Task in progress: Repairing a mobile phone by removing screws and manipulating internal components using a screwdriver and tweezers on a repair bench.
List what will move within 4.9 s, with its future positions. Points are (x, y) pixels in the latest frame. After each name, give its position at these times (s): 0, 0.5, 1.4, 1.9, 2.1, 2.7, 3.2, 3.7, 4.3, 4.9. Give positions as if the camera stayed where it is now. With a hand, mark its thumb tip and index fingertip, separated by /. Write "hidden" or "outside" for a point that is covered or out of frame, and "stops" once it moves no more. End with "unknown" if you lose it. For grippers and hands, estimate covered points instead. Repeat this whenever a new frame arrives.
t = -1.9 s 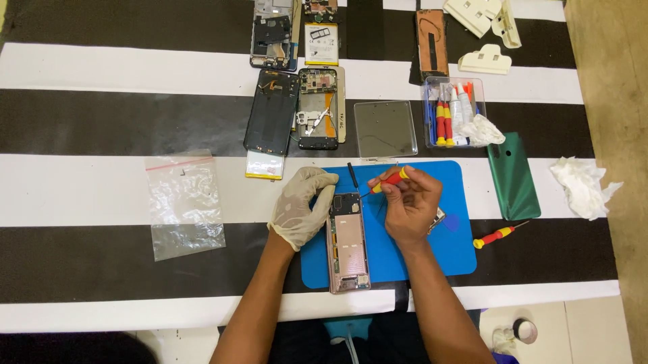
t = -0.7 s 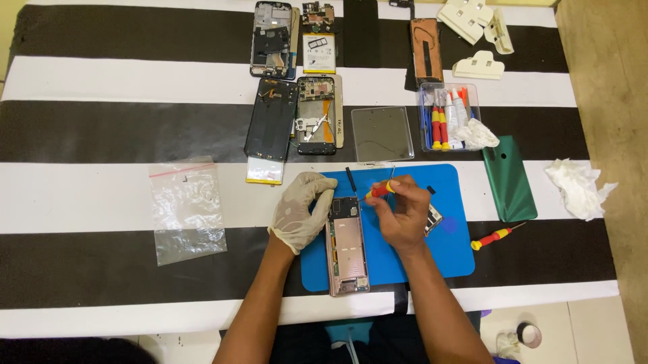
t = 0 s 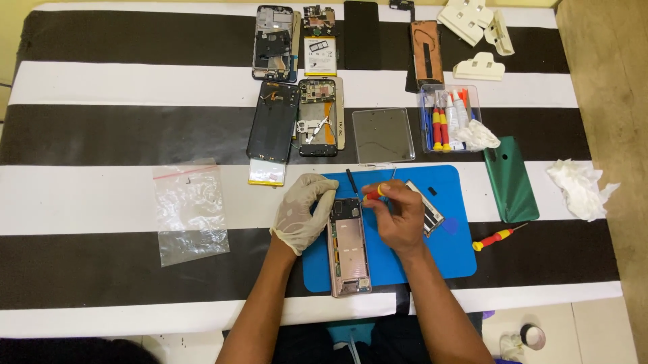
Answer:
red and yellow screwdriver: (374, 192) (385, 189) (381, 184) (380, 187) (377, 189) (370, 185) (376, 185) (366, 187) (457, 199) (442, 190)
left hand: (332, 191)/(338, 185) (341, 198)/(342, 194) (341, 198)/(342, 195) (341, 197)/(341, 196) (339, 197)/(340, 197) (341, 197)/(340, 197) (340, 197)/(341, 196) (341, 197)/(341, 197) (331, 186)/(335, 188) (313, 189)/(328, 193)
right hand: (366, 200)/(381, 187) (383, 194)/(402, 180) (371, 194)/(394, 173) (383, 189)/(396, 175) (375, 194)/(390, 183) (366, 195)/(377, 179) (374, 184)/(386, 180) (367, 182)/(369, 184) (461, 196)/(496, 184) (462, 180)/(489, 144)

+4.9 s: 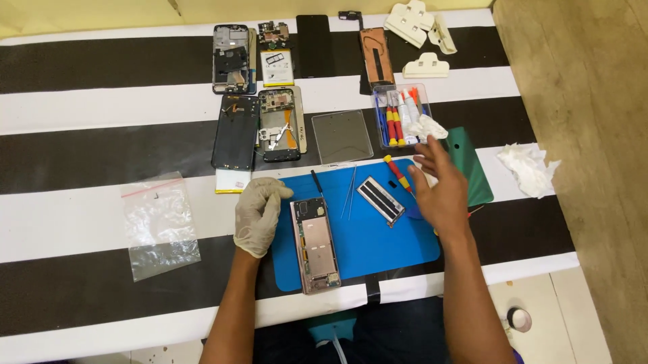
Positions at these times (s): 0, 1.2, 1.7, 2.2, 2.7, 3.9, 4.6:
silver phone battery with black stripes: (381, 200) (381, 200) (380, 204) (383, 202) (399, 226) (368, 232) (366, 237)
left hand: (274, 191)/(289, 194) (274, 191)/(284, 181) (259, 199)/(269, 184) (279, 215)/(285, 203) stops
right hand: (411, 170)/(430, 134) (385, 250)/(382, 243) (392, 221)/(404, 209) (389, 224)/(403, 207) (421, 225)/(419, 211) (397, 238)/(392, 216) (397, 225)/(398, 226)

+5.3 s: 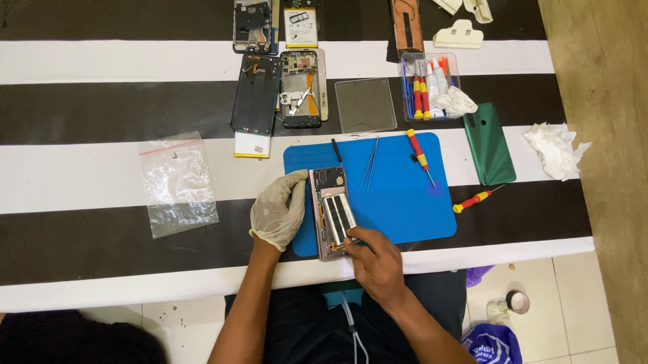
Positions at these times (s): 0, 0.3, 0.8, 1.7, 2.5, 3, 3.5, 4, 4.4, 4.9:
right hand: (352, 244)/(350, 244) (341, 244)/(340, 241) (350, 247)/(345, 241) (346, 237)/(341, 204) (342, 243)/(333, 193) (356, 227)/(349, 186) (345, 217)/(333, 187) (339, 238)/(330, 200) (337, 244)/(330, 237) (340, 244)/(332, 217)

